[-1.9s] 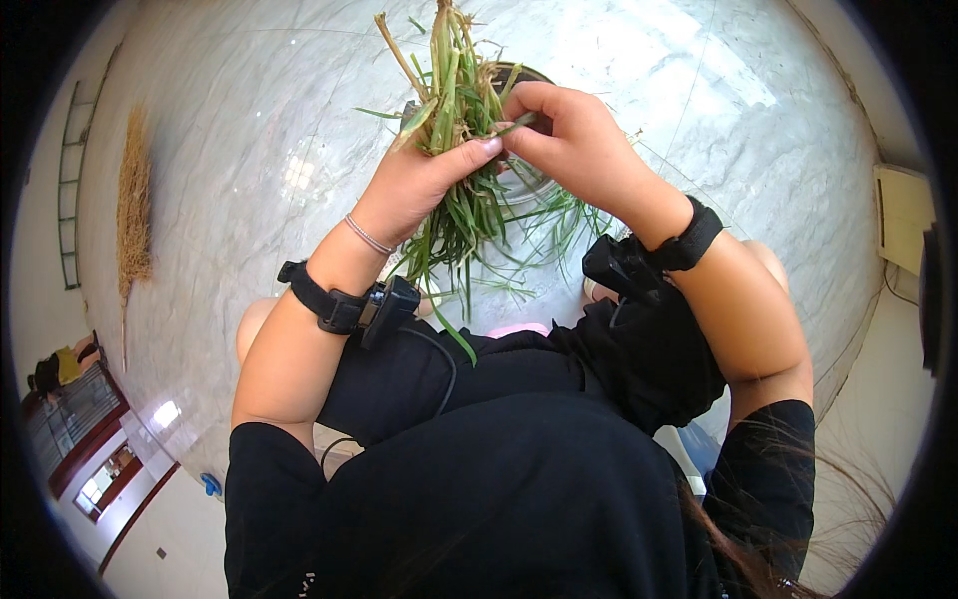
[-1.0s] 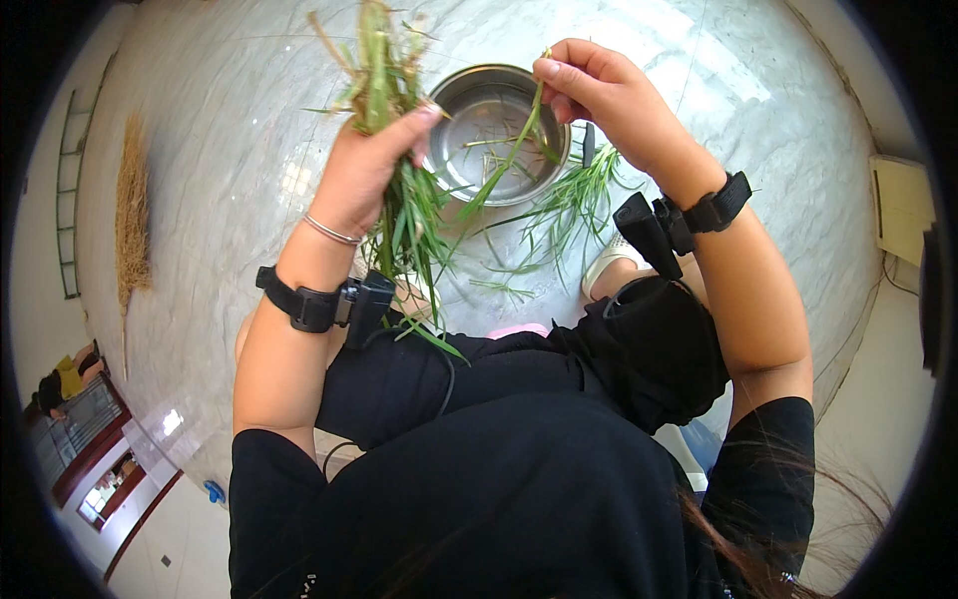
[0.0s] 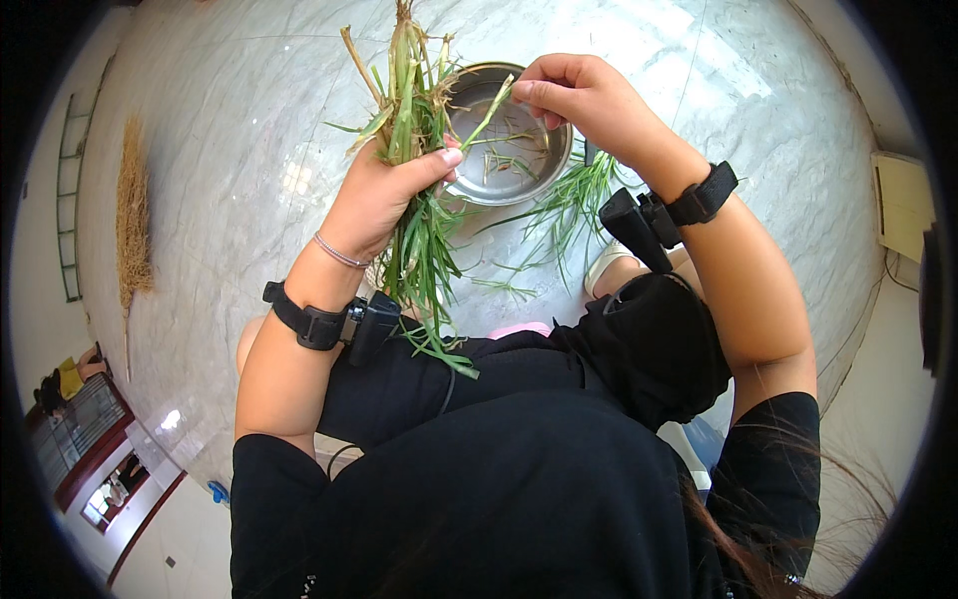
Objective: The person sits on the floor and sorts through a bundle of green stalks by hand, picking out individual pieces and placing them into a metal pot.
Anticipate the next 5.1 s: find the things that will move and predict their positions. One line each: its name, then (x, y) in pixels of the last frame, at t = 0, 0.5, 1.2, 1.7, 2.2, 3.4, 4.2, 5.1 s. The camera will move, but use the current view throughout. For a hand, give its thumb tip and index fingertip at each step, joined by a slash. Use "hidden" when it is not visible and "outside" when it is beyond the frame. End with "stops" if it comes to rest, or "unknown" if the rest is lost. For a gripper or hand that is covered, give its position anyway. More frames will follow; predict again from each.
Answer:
bundle of green stalks: (415, 172) (407, 174) (407, 171) (422, 168) (405, 170) (388, 171) (432, 171) (397, 158)
single green stalk: (470, 139) (470, 135) (453, 131) (477, 143) (458, 129) (577, 140) hidden hidden
left hand: (455, 152)/(455, 142) (445, 154)/(447, 147) (440, 157)/(434, 141) (466, 161)/(457, 144) (441, 149)/(435, 140) (427, 145)/(430, 142) (459, 153)/(481, 140) (420, 122)/(430, 127)
right hand: (519, 91)/(517, 98) (540, 70)/(543, 76) (499, 115)/(481, 74) (497, 114)/(508, 127) (532, 74)/(549, 90) (591, 74)/(587, 89) (548, 81)/(529, 69) (495, 66)/(501, 77)

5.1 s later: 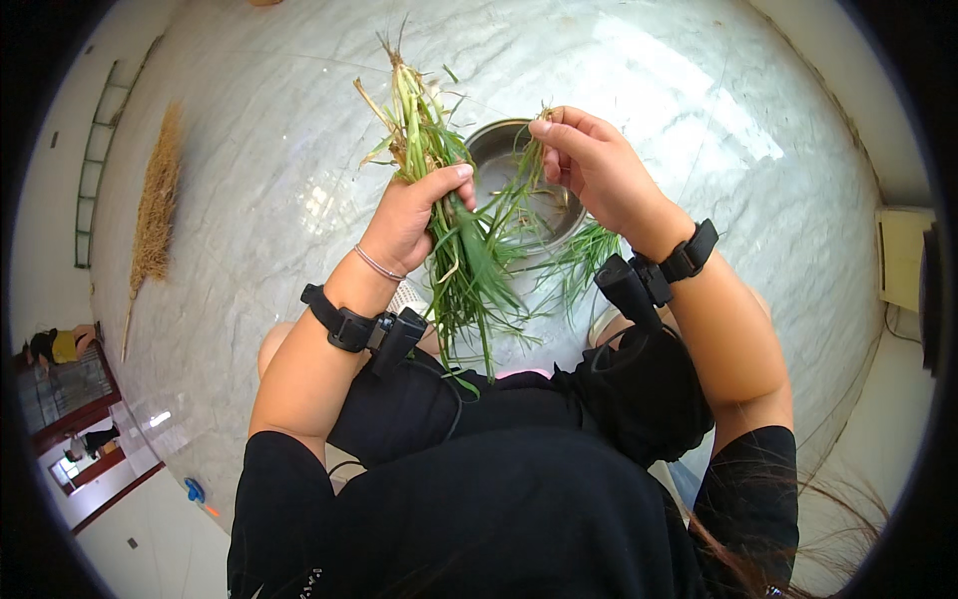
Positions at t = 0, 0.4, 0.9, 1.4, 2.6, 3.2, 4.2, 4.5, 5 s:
bundle of green stalks: (442, 198) (458, 215) (448, 216) (448, 206) (452, 217) (444, 214) (456, 216) (444, 214) (450, 221)
single green stalk: (516, 180) (507, 187) (493, 187) (489, 176) (492, 197) (486, 190) (497, 190) (487, 186) (496, 192)
left hand: (466, 169)/(473, 174) (498, 190)/(501, 177) (477, 193)/(482, 188) (479, 182)/(478, 193) (486, 203)/(485, 207) (473, 198)/(473, 202) (487, 198)/(481, 206) (470, 193)/(469, 200) (477, 203)/(480, 203)
right hand: (538, 127)/(541, 138) (533, 132)/(531, 136) (546, 144)/(544, 138) (566, 117)/(564, 113) (538, 160)/(530, 170) (583, 122)/(599, 129) (548, 136)/(556, 140) (581, 116)/(594, 124) (540, 162)/(528, 160)

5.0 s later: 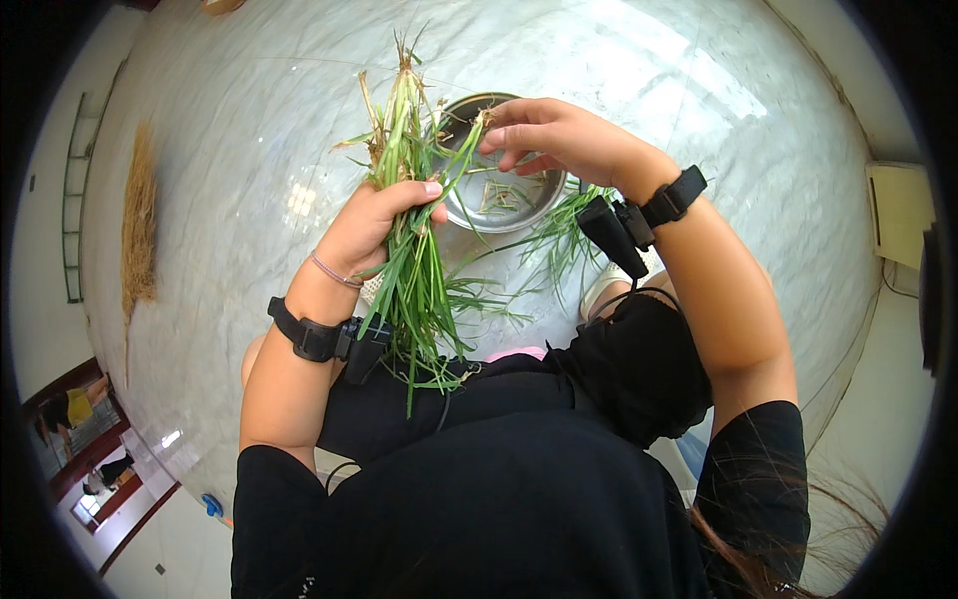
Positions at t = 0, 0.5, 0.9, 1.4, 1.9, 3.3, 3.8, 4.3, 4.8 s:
bundle of green stalks: (407, 210) (404, 210) (409, 208) (380, 207) (400, 218) (430, 224) (371, 195) (433, 201) (420, 209)
single green stalk: (455, 172) (450, 173) (449, 166) (609, 155) (596, 203) hidden hidden hidden hidden
single green stalk: hidden hidden hidden hidden hidden (471, 165) (505, 188) (486, 174) (471, 168)
left hand: (434, 187)/(438, 186) (431, 184)/(436, 188) (437, 177)/(443, 173) (407, 175)/(410, 175) (412, 190)/(427, 182) (456, 213)/(476, 198) (386, 146)/(390, 144) (480, 169)/(485, 168) (454, 180)/(463, 184)
right hand: (497, 135)/(486, 134) (536, 96)/(537, 101) (462, 153)/(445, 161) (627, 106)/(619, 122) (651, 113)/(657, 103) (497, 123)/(479, 129) (552, 125)/(540, 135) (516, 127)/(513, 143) (513, 147)/(509, 159)

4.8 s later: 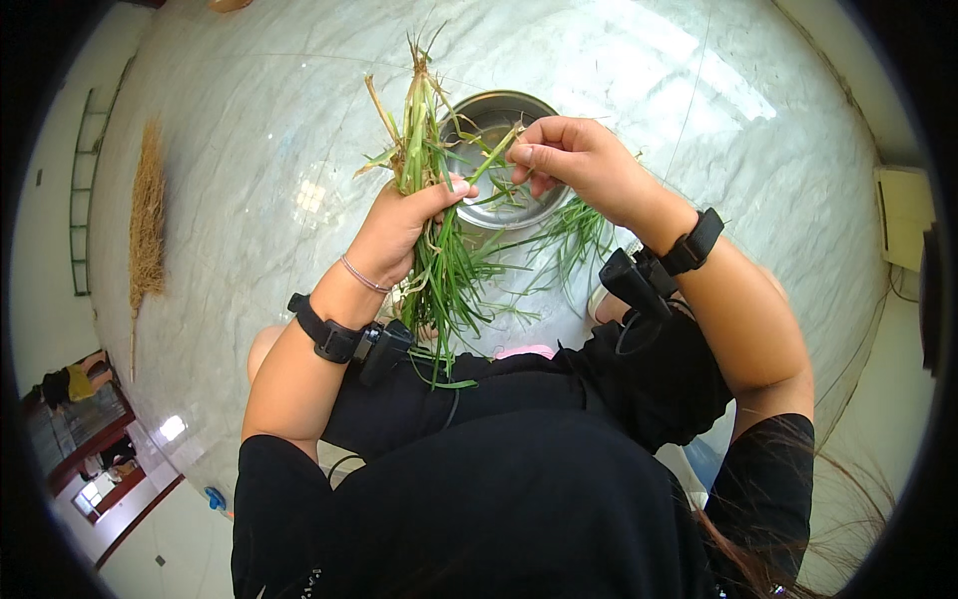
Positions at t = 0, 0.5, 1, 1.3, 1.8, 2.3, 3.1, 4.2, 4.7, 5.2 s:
bundle of green stalks: (430, 210) (428, 205) (430, 208) (433, 203) (429, 205) (430, 205) (426, 208) (416, 216) (447, 214) (462, 214)
single green stalk: (479, 171) (479, 164) (479, 171) (484, 176) (481, 171) (482, 168) (478, 176) (635, 184) hidden hidden
left hand: (462, 183)/(470, 186) (463, 178)/(469, 181) (468, 187)/(465, 176) (473, 193)/(470, 180) (461, 191)/(462, 182) (462, 185)/(465, 183) (457, 187)/(462, 189) (445, 189)/(445, 187) (469, 203)/(488, 194) (485, 210)/(508, 189)
right hand: (519, 151)/(515, 163) (529, 132)/(521, 139) (514, 156)/(515, 127) (509, 152)/(506, 151) (549, 99)/(557, 120) (507, 146)/(502, 157) (540, 135)/(540, 134) (650, 127)/(644, 142) (617, 113)/(608, 111) (491, 138)/(489, 132)

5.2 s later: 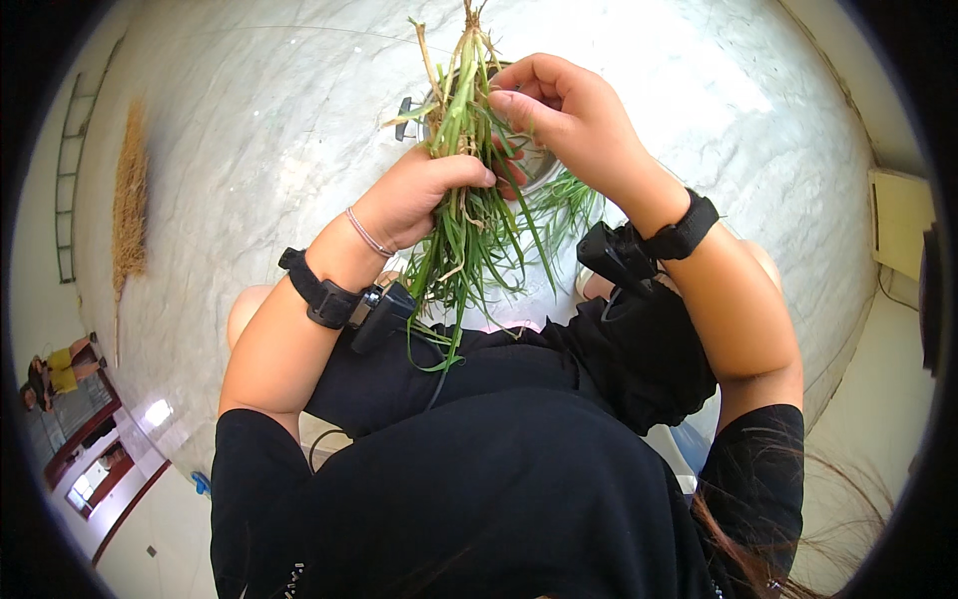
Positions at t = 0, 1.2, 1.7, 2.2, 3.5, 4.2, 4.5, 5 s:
bundle of green stalks: (464, 177) (455, 173) (458, 180) (414, 145) (449, 170) (438, 174) (428, 170) (428, 170)
single green stalk: hidden hidden hidden (483, 136) (511, 123) (488, 138) (470, 133) (474, 134)
left hand: (489, 172)/(512, 153) (479, 136)/(498, 139) (504, 165)/(508, 142) (433, 111)/(454, 104) (490, 144)/(489, 138) (475, 143)/(474, 142) (461, 141)/(461, 141) (464, 143)/(463, 141)
right hand: (499, 100)/(496, 95) (525, 89)/(501, 65) (491, 101)/(479, 93) (515, 98)/(518, 98) (578, 49)/(563, 60) (571, 51)/(564, 72) (539, 80)/(517, 96) (530, 95)/(520, 107)

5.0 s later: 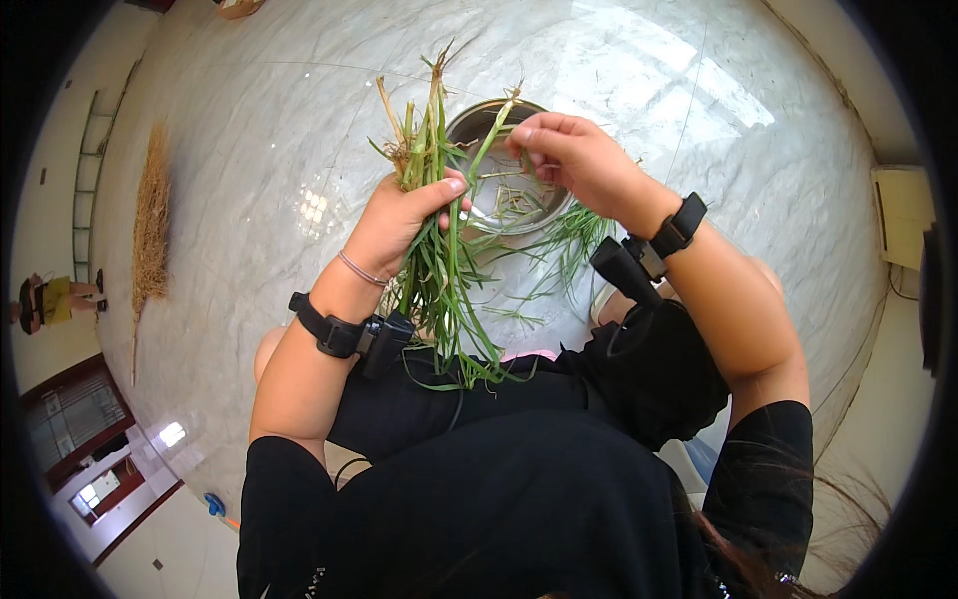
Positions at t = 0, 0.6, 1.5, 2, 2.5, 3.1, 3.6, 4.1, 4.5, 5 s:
bundle of green stalks: (428, 210) (435, 212) (424, 215) (422, 213) (419, 210) (431, 216) (406, 206) (357, 202) (375, 198) (398, 205)
single green stalk: (470, 174) (482, 173) (466, 171) (462, 168) (460, 166) (470, 173) (603, 140) (645, 220) (608, 211) (608, 211)
left hand: (461, 183)/(461, 180) (467, 186)/(467, 183) (455, 186)/(454, 184) (451, 182)/(451, 182) (448, 178)/(448, 180) (457, 182)/(459, 184) (428, 181)/(430, 183) (371, 161)/(376, 163) (396, 161)/(400, 164) (423, 169)/(429, 173)
right hand: (521, 133)/(513, 145) (556, 95)/(549, 101) (559, 110)/(555, 106) (508, 127)/(501, 120) (533, 94)/(535, 105) (496, 127)/(477, 140) (702, 90)/(684, 90) (690, 153)/(676, 157) (700, 145)/(694, 152) (678, 151)/(676, 150)

